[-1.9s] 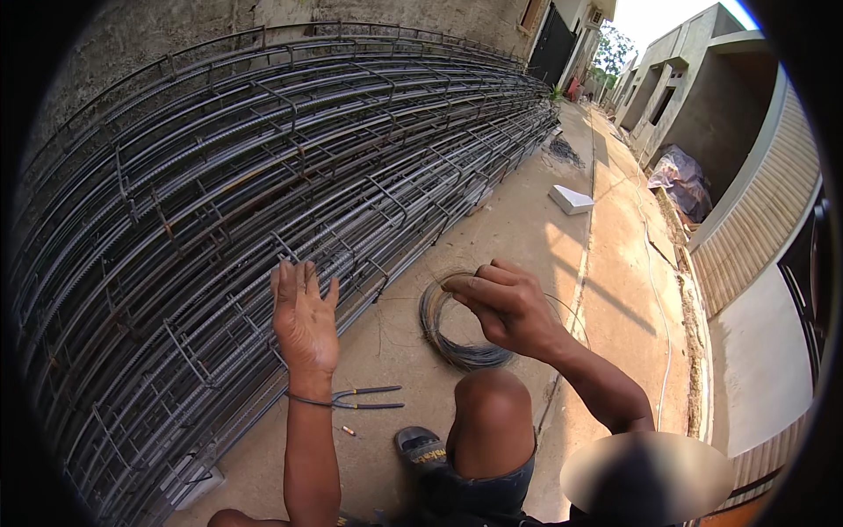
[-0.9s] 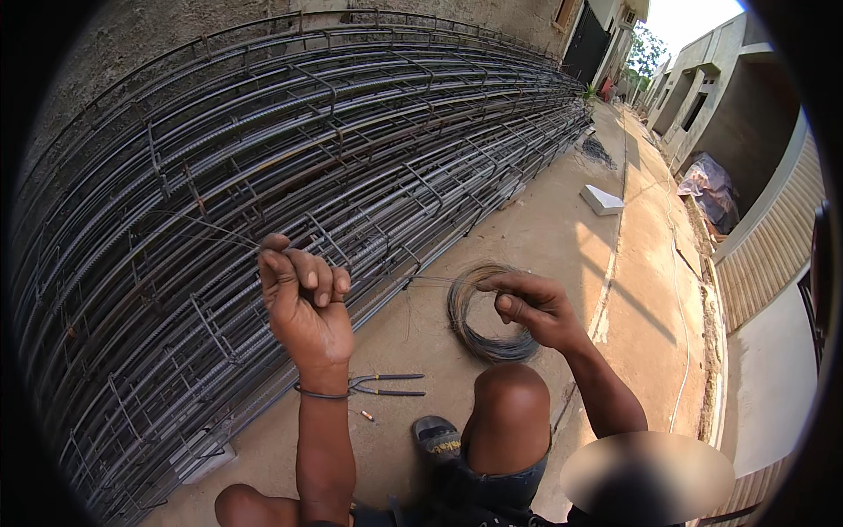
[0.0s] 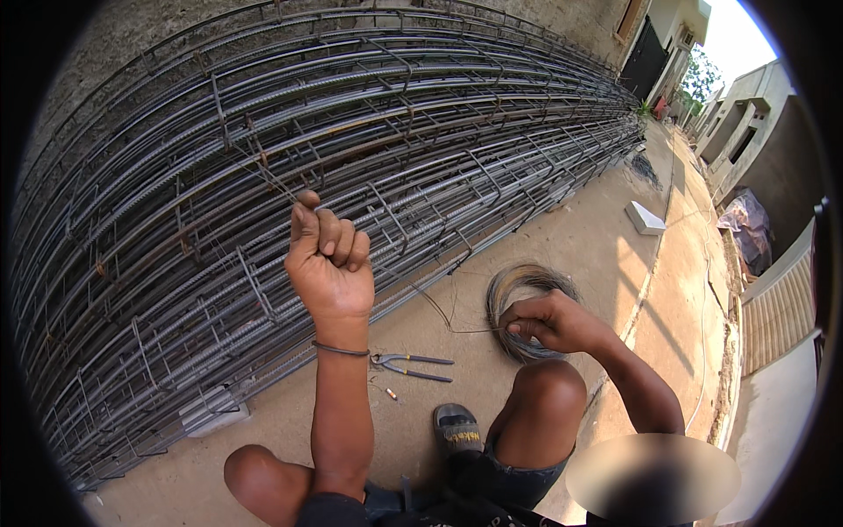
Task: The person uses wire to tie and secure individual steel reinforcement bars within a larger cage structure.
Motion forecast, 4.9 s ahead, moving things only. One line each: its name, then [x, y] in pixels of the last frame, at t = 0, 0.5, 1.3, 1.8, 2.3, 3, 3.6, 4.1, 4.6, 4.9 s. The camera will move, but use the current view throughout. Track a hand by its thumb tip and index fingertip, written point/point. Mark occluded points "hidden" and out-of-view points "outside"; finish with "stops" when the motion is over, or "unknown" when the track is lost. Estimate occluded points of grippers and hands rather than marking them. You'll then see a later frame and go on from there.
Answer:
thin length of tie wire: [411, 286] [433, 294] [534, 254] [531, 286] [538, 273] [548, 329] [566, 292] [553, 307] [537, 258] [567, 257]
left hand: [290, 208]/[309, 194] [410, 208]/[434, 219] [520, 274]/[531, 273] [477, 307]/[486, 303] [472, 323]/[482, 318] [522, 334]/[522, 289] [558, 317]/[553, 325] [534, 327]/[533, 324] [523, 284]/[532, 301] [560, 285]/[525, 237]
right hand: [512, 329]/[507, 326] [527, 314]/[517, 278] [560, 240]/[553, 229] [595, 277]/[586, 271] [597, 239]/[607, 246] [588, 323]/[576, 321] [583, 273]/[586, 266] [601, 291]/[595, 287] [577, 245]/[567, 228] [623, 192]/[606, 176]

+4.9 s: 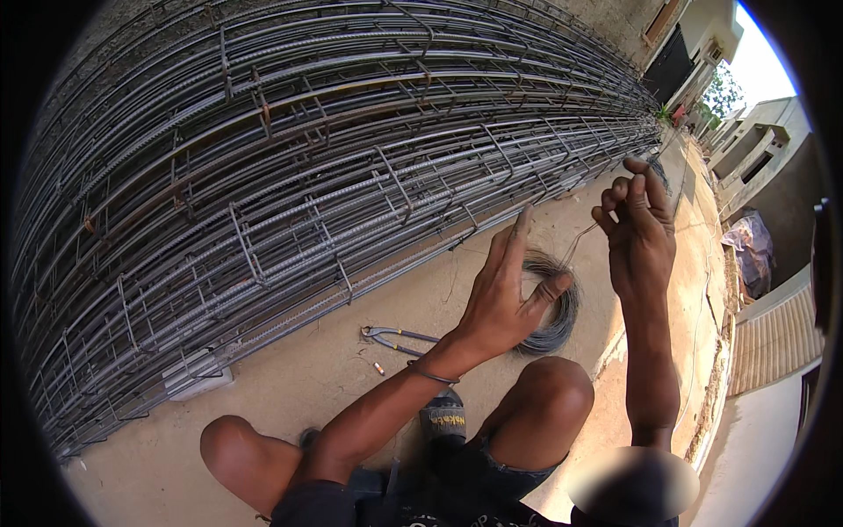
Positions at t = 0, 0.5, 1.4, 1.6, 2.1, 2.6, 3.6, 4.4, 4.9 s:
thin length of tie wire: [577, 244] [613, 257] [454, 283] [494, 224] [398, 50] [164, 167] [208, 263] [186, 225] [191, 234]
left hand: [567, 273]/[533, 217] [564, 305]/[557, 276] [456, 264]/[445, 242] [485, 217]/[465, 192] [340, 48]/[359, 79] [125, 185]/[153, 216] [165, 320]/[180, 305] [159, 305]/[181, 305] [159, 299]/[183, 307]

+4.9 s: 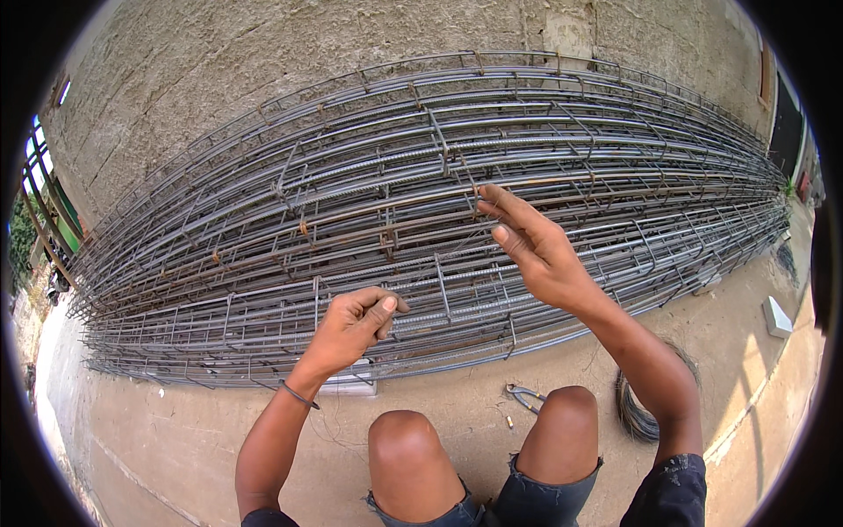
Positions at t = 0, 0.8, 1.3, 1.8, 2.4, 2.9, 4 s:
thin length of tie wire: [437, 263] [428, 317] [450, 341] [465, 362] [489, 283] [499, 317] [498, 299]
left hand: [393, 298]/[405, 310] [404, 311]/[403, 314] [390, 360]/[415, 356] [416, 367]/[438, 366] [475, 295]/[467, 304] [428, 355]/[443, 356] [433, 316]/[435, 306]
right hand: [496, 238]/[490, 188] [487, 328]/[483, 321] [498, 359]/[478, 358] [521, 363]/[511, 359] [520, 292]/[509, 263] [537, 309]/[534, 303] [585, 278]/[588, 253]

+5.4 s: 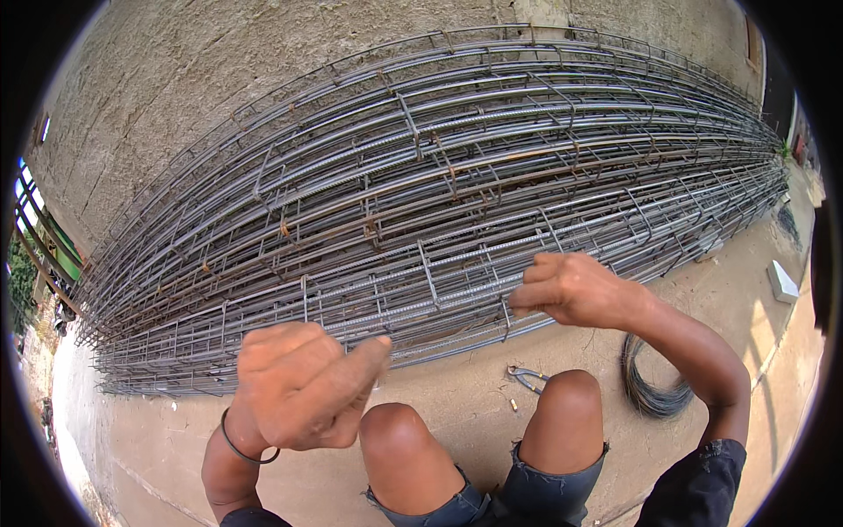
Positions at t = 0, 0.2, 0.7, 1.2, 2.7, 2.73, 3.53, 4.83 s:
thin length of tie wire: [450, 329] [446, 335] [497, 287] [448, 307] [455, 329] [458, 330] [552, 349] [541, 331]
left hand: [342, 370]/[375, 344] [322, 341]/[348, 325] [337, 340]/[371, 313] [422, 326]/[426, 310] [417, 345]/[420, 333] [424, 349]/[427, 334] [459, 418]/[476, 410] [447, 309]/[454, 305]
right hand: [533, 300]/[524, 300] [561, 332]/[555, 331] [606, 261]/[602, 270] [490, 307]/[466, 274] [542, 338]/[526, 275] [532, 348]/[515, 286] [588, 280]/[588, 269] [634, 371]/[625, 385]

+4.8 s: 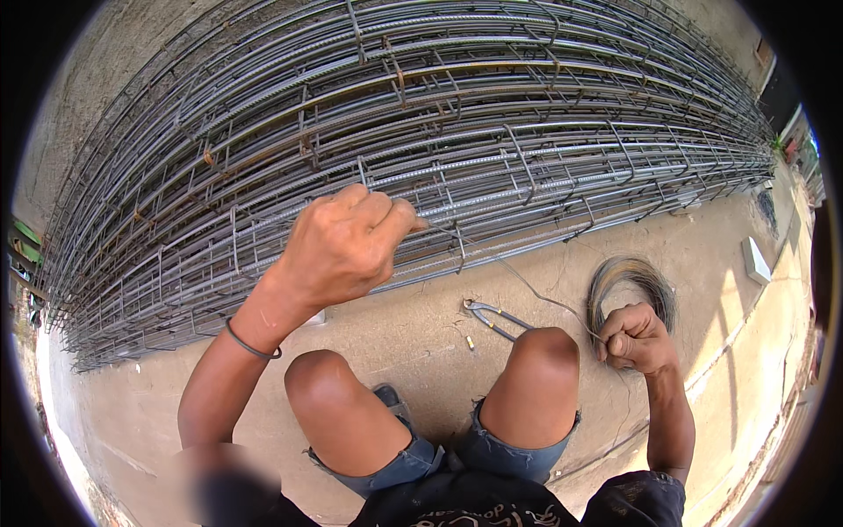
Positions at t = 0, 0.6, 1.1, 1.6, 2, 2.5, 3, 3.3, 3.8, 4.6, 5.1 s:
thin length of tie wire: [516, 274] [553, 372] [526, 334] [520, 335] [510, 331] [486, 316] [492, 286] [501, 290] [517, 293] [482, 282] [482, 287]
left hand: [395, 240]/[404, 236] [525, 380]/[534, 376] [508, 333]/[512, 330] [506, 334]/[501, 338] [478, 336]/[486, 333] [464, 312]/[473, 309] [478, 282]/[475, 278] [487, 291]/[483, 292] [495, 297]/[496, 291] [473, 289]/[468, 285] [454, 287]/[460, 282]
right hand: [624, 336]/[611, 348] [565, 386]/[553, 363] [534, 345]/[529, 345] [531, 346]/[532, 348] [526, 327]/[522, 332] [499, 332]/[502, 336] [503, 297]/[503, 292] [508, 298]/[511, 298] [539, 304]/[533, 295] [503, 311]/[498, 295] [509, 309]/[498, 283]

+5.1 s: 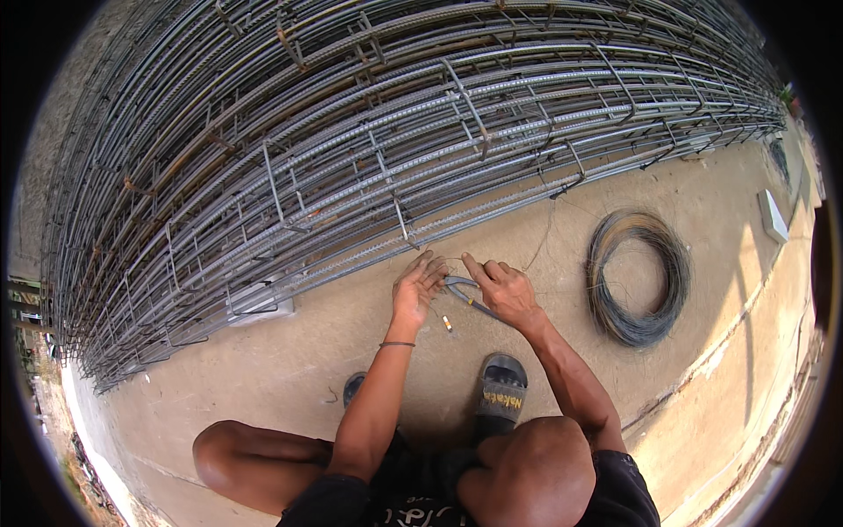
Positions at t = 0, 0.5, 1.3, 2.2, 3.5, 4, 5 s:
thin length of tie wire: [454, 260] [450, 243] [431, 263] [420, 261] [415, 260] [419, 256] [405, 253]
left hand: [422, 261]/[432, 253] [424, 254]/[427, 243] [422, 265]/[423, 264] [402, 264]/[416, 252] [407, 246]/[408, 243] [408, 251]/[407, 247] [390, 246]/[393, 239]
right hand: [487, 285]/[469, 256] [469, 261]/[456, 245] [447, 291]/[441, 274] [437, 293]/[432, 270] [430, 293]/[425, 269] [426, 267]/[425, 256] [419, 255]/[423, 254]

